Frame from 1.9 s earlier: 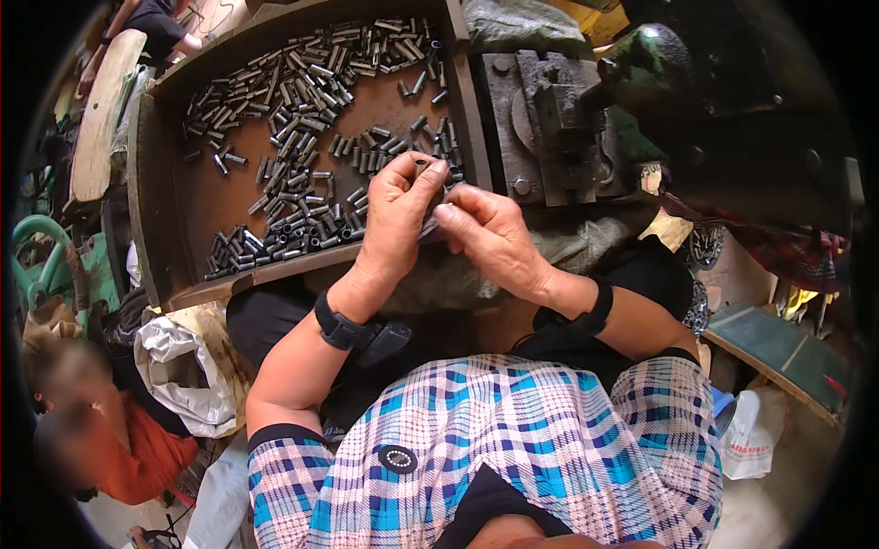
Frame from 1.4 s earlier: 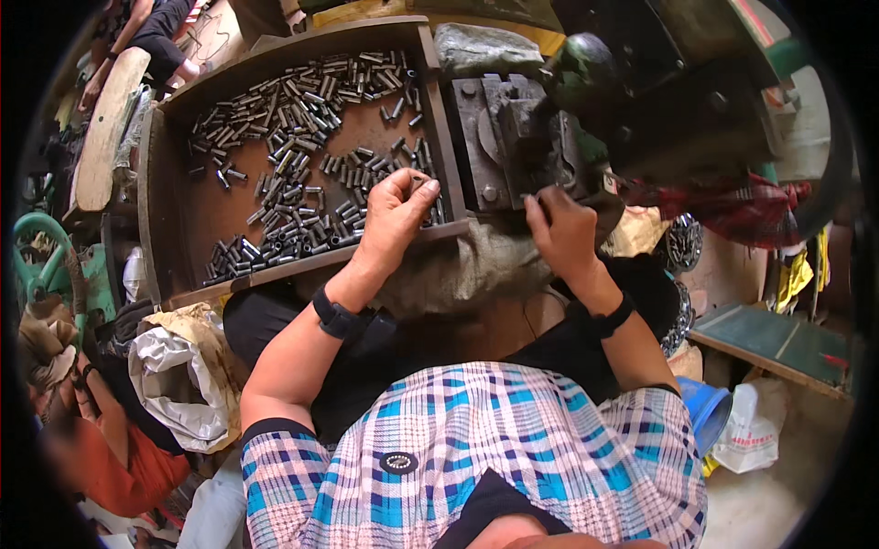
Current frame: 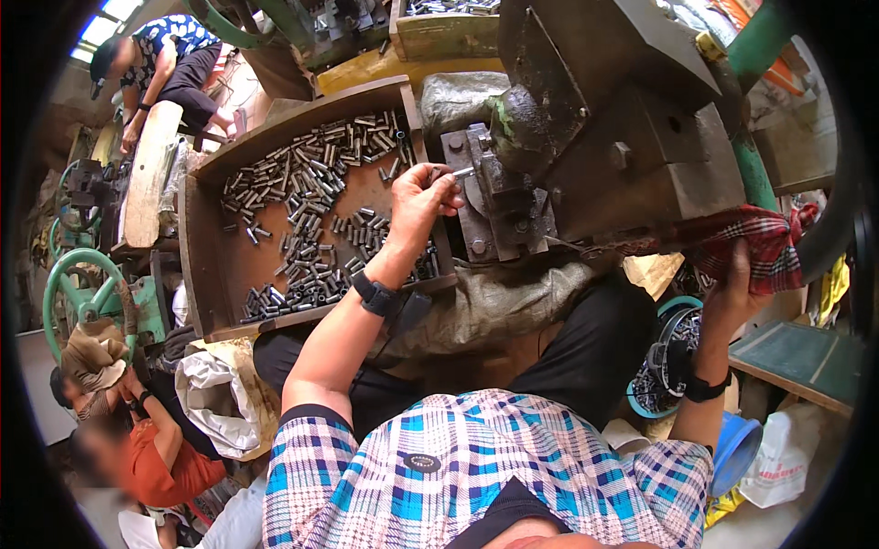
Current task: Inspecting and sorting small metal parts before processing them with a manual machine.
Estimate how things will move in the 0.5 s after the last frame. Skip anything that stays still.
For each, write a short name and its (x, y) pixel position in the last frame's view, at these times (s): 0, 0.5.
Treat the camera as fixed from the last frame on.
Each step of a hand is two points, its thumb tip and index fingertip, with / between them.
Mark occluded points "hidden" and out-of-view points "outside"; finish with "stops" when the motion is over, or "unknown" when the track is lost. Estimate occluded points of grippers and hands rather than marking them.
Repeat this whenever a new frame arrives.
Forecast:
press handwheel wrapped in red plaid cloth: (753, 250) (795, 228)
small metal tube: (463, 173) (482, 181)
left hand: (451, 175)/(452, 170) (467, 180)/(469, 180)
right hand: (741, 243)/(764, 225) (833, 181)/(828, 144)

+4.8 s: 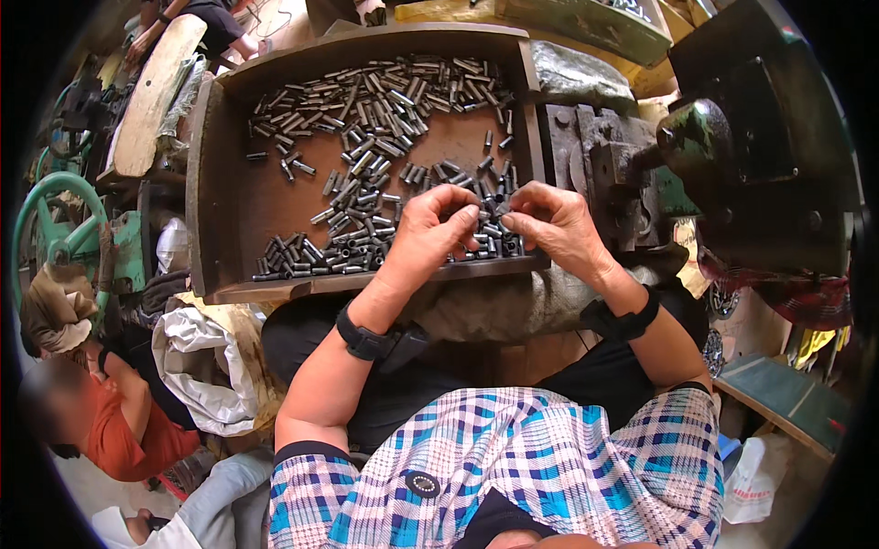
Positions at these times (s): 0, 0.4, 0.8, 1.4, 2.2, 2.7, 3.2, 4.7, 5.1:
small metal tube: (503, 213) (508, 214) (503, 216) (512, 217) (514, 229) (497, 263) (347, 194) hidden hidden
left hand: (477, 210)/(480, 208) (484, 208)/(489, 206) (485, 208)/(492, 207) (496, 210)/(498, 211) (501, 221)/(501, 222) (509, 267)/(511, 246) (358, 201)/(355, 189) (439, 210)/(427, 202) (484, 225)/(478, 213)
right hand: (507, 219)/(512, 212) (521, 225)/(514, 218) (520, 225)/(515, 218) (535, 213)/(529, 211) (529, 227)/(529, 245) (512, 252)/(513, 263) (406, 182)/(402, 172) (506, 226)/(507, 217) (509, 224)/(507, 215)

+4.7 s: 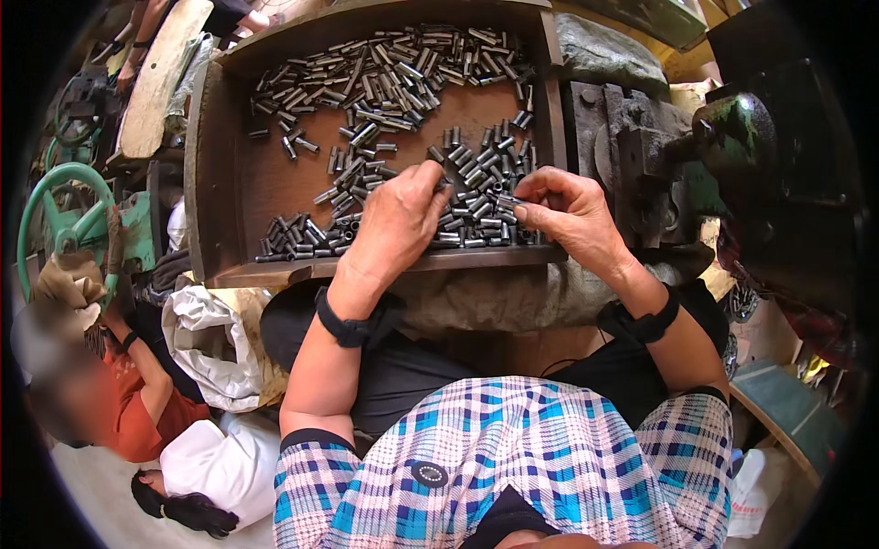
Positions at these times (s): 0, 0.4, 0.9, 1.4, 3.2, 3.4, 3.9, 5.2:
press handwheel wrapped in red plaid cloth: (810, 329) (810, 329) (810, 329) (810, 329) (810, 329) (810, 329) (817, 302) hidden
small metal tube: hidden hidden (467, 185) (469, 185) hidden hidden hidden (586, 134)
small metal tube: (508, 202) (505, 203) (506, 209) (507, 200) (511, 213) (515, 197) (558, 177) (613, 148)
left hand: (446, 192)/(434, 183) (495, 211)/(488, 197) (484, 196)/(484, 195) (484, 193)/(491, 188) (499, 204)/(506, 199) (490, 190)/(496, 184) (549, 178)/(544, 173) (601, 146)/(600, 143)
right hand: (519, 212)/(520, 202) (521, 211)/(520, 201) (527, 206)/(524, 203) (533, 196)/(528, 192) (536, 209)/(536, 203) (550, 214)/(554, 193) (823, 319)/(836, 309) unknown

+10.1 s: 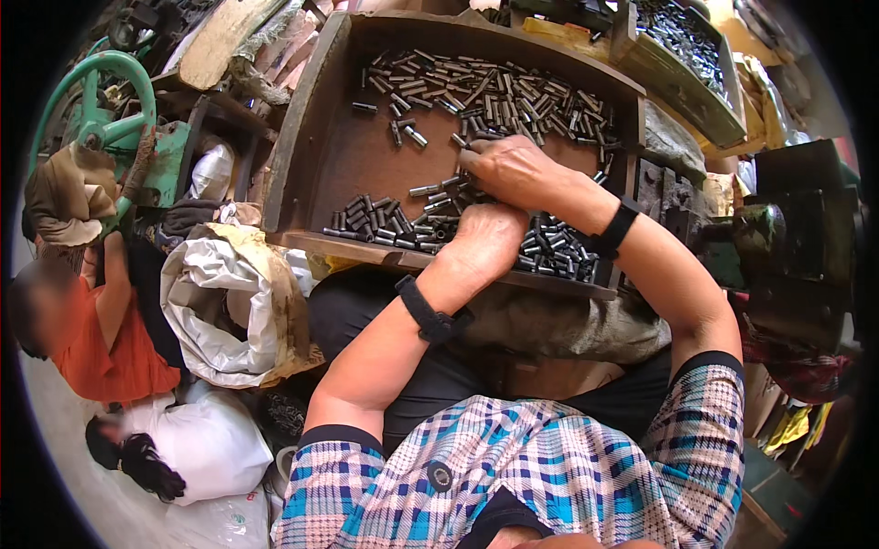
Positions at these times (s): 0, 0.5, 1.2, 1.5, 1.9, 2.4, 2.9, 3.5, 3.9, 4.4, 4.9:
small metal tube: hidden (588, 232) (597, 240) (591, 247) (605, 246) (606, 243) (600, 241) (599, 243) (596, 243) (599, 256) (544, 196)
left hand: (508, 234)/(505, 226) (542, 228)/(535, 220) (582, 228)/(585, 230) (584, 230)/(586, 232) (582, 233)/(584, 230) (586, 238)/(586, 233) (586, 236)/(586, 231) (586, 236)/(587, 232) (584, 237)/(584, 232) (596, 268)/(606, 242) (538, 204)/(542, 190)
right hand: (480, 177)/(478, 166) (600, 225)/(597, 217) (613, 246)/(611, 238) (601, 259)/(603, 246) (611, 248)/(605, 235) (620, 241)/(616, 233) (618, 242)/(611, 241) (616, 246)/(611, 241) (616, 246)/(609, 242) (616, 257)/(609, 249) (587, 219)/(587, 205)

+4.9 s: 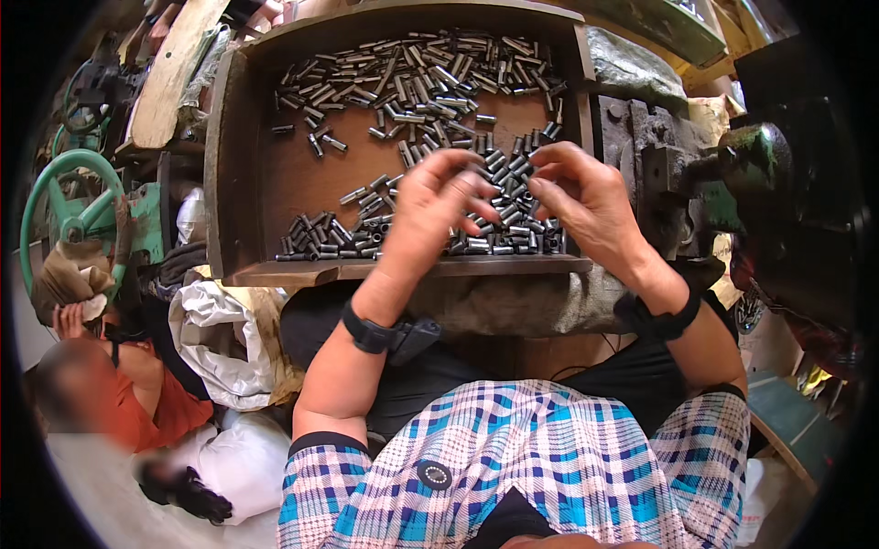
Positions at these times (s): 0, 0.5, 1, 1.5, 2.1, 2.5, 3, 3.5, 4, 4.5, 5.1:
small metal tube: (477, 170) (413, 185) (443, 183) (477, 182) (490, 187) (501, 194) (514, 208) (441, 187) (373, 171) (415, 178) (466, 189)
small metal tube: hidden hidden (507, 185) (526, 207) (524, 202) (531, 204) (542, 224) (509, 211) (386, 164) (429, 172) (483, 184)
left hand: (469, 181)/(475, 163) (422, 189)/(422, 179) (437, 200)/(431, 190) (481, 194)/(489, 191) (499, 192)/(508, 194) (513, 195)/(518, 199) (534, 214)/(539, 213) (512, 224)/(516, 197) (394, 162)/(390, 161) (439, 181)/(426, 165) (493, 194)/(485, 188)
right hand: (529, 186)/(531, 168) (448, 160)/(443, 154) (519, 190)/(508, 180) (545, 202)/(540, 198) (551, 198)/(546, 197) (550, 202)/(552, 202) (556, 213)/(557, 213) (522, 199)/(528, 206) (423, 160)/(405, 150) (539, 209)/(549, 193) (560, 203)/(553, 191)

